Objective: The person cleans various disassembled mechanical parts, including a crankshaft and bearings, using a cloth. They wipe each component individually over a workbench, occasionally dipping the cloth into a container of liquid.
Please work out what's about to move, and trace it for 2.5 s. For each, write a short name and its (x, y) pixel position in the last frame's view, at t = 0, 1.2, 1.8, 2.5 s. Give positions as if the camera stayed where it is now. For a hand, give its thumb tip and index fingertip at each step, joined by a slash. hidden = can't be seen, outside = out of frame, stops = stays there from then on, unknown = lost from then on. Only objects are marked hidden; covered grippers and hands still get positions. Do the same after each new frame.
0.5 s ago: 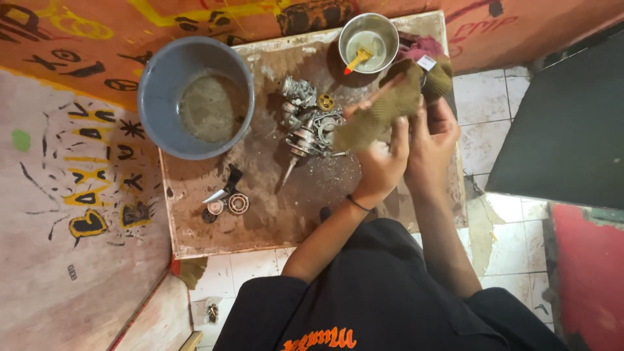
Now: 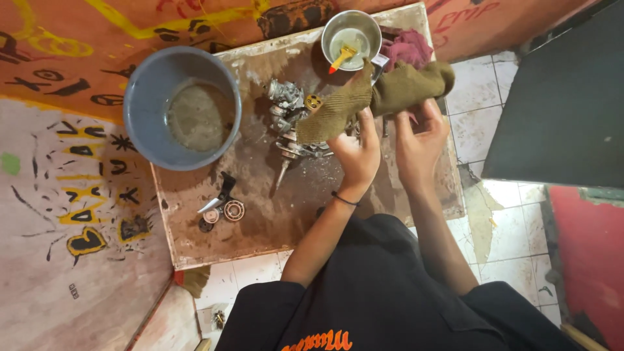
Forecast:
olive green cloth: (375, 96) (374, 103) (419, 112) (417, 125)
silver metal bracket: (378, 68) (404, 93) (389, 144) (415, 122)
left hand: (365, 106)/(358, 95) (384, 118)/(381, 103) (352, 123)/(352, 114) (339, 155)/(348, 134)
right hand: (399, 108)/(398, 102) (411, 101)/(409, 88) (449, 86)/(438, 83) (446, 110)/(457, 93)

